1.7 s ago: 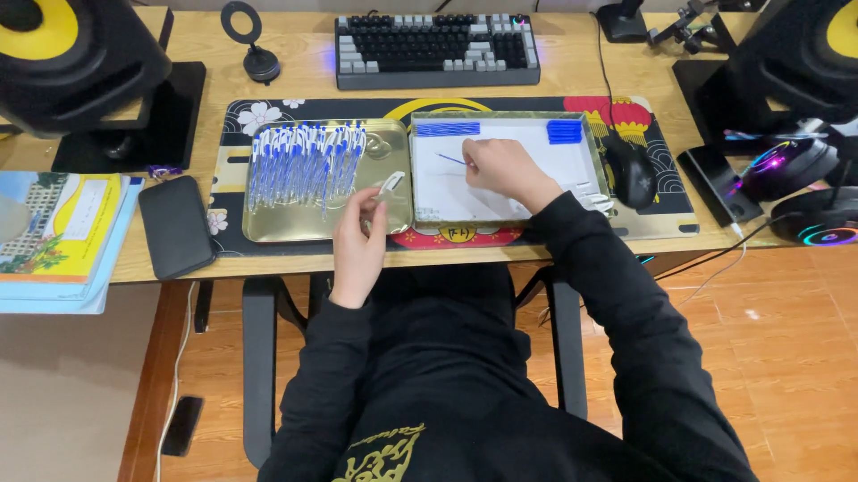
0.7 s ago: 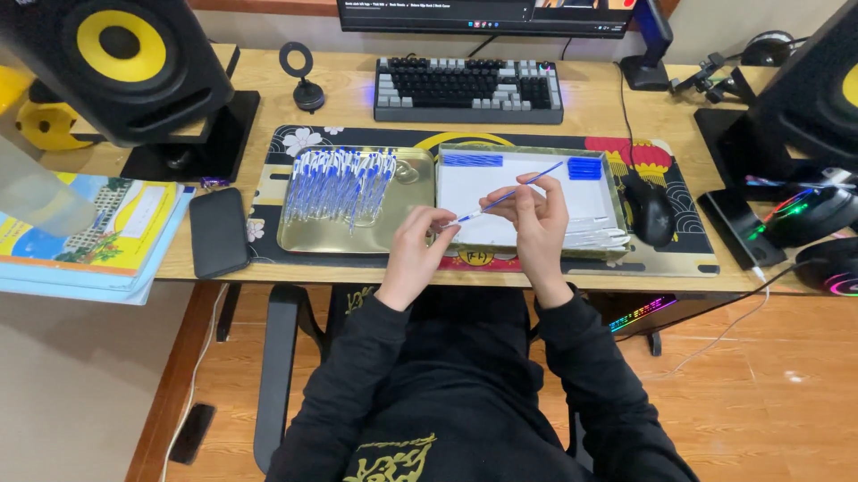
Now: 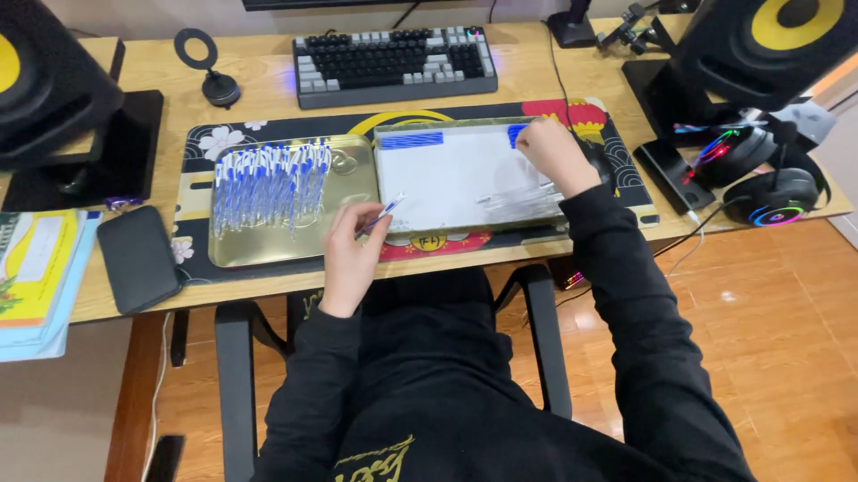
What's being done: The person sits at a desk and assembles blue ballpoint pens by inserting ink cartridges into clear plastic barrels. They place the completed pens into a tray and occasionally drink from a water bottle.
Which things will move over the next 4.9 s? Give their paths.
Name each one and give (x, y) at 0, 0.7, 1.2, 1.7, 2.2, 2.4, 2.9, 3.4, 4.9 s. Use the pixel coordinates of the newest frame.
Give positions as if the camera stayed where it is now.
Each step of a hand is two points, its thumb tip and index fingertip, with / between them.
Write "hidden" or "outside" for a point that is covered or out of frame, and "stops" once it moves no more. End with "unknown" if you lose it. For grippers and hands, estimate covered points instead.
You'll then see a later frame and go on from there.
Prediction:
clear pen barrel with white clip: (379, 216) (382, 218) (386, 221) (388, 234) (392, 238) (393, 240) (392, 239) (395, 239) (249, 176)
thin blue ink cartridge: (377, 218) (380, 221) (385, 223) (385, 237) (390, 241) (391, 243) (389, 242) (392, 242) hidden
blue pen plunger: hidden (518, 156) (467, 166) (421, 215) (422, 216) (423, 217) (416, 221) (408, 224) hidden
left hand: (389, 217)/(383, 207) (396, 218)/(386, 210) (396, 220)/(402, 192) (411, 223)/(412, 212) (415, 229)/(419, 219) (416, 230)/(419, 223) (411, 231)/(413, 221) (413, 236)/(412, 217) (267, 172)/(253, 166)
right hand: (518, 144)/(517, 147) (525, 154)/(527, 149) (472, 174)/(468, 162) (432, 211)/(421, 213) (435, 206)/(426, 206) (433, 203)/(424, 204) (425, 215)/(417, 214) (413, 219)/(406, 218) (507, 169)/(495, 157)

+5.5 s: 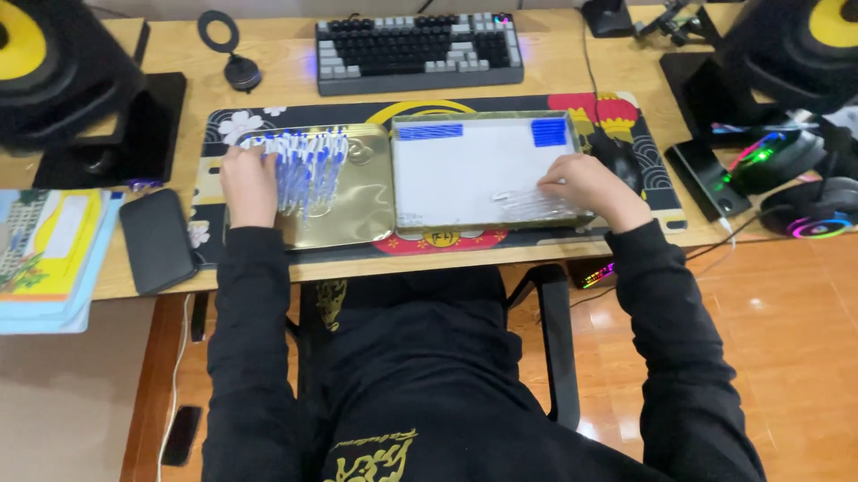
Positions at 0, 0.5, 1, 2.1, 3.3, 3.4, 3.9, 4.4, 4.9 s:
clear pen barrel with white clip: (547, 190) (512, 187) (433, 207) (400, 223) (409, 232) (405, 231) (405, 231) (398, 231) (390, 232)
left hand: (272, 158)/(263, 152) (369, 187)/(370, 184) (440, 224)/(440, 191) (404, 233)/(407, 215) (419, 234)/(419, 220) (416, 233)/(415, 218) (416, 234)/(414, 218) (412, 233)/(408, 219) (404, 231)/(401, 217)
right hand: (540, 187)/(539, 190) (506, 193)/(503, 188) (438, 214)/(433, 208) (416, 209)/(414, 205) (434, 221)/(426, 215) (438, 217)/(430, 213) (434, 224)/(424, 220) (423, 181)/(418, 166) (437, 139)/(438, 142)

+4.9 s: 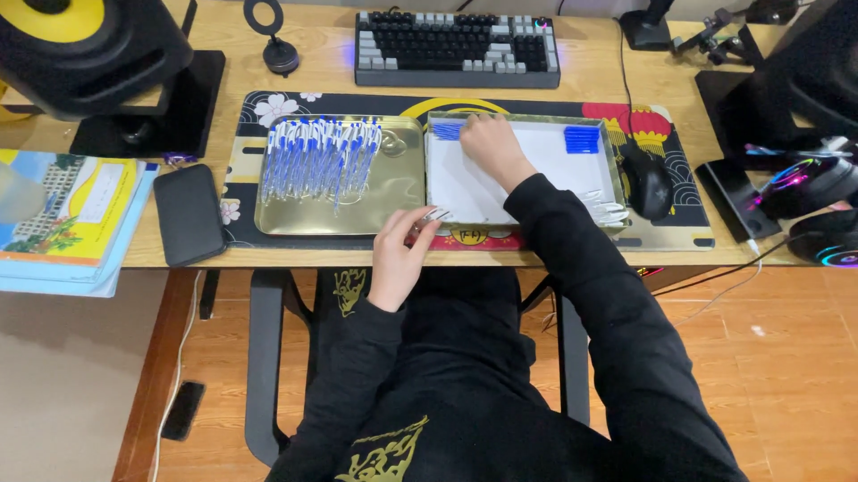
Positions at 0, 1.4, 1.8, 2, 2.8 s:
clear pen barrel with white clip: (422, 224) (451, 221) (437, 229) (437, 228) (402, 184)
thin blue ink cartridge: hidden (498, 180) (498, 184) (492, 191) (404, 191)
left hand: (437, 223)/(435, 209) (456, 225)/(470, 207) (454, 227)/(466, 209) (452, 225)/(464, 208) (404, 160)/(403, 142)
right hand: (469, 136)/(469, 139) (494, 184)/(499, 160) (497, 184)/(502, 172) (488, 189)/(495, 181) (747, 296)/(726, 296)

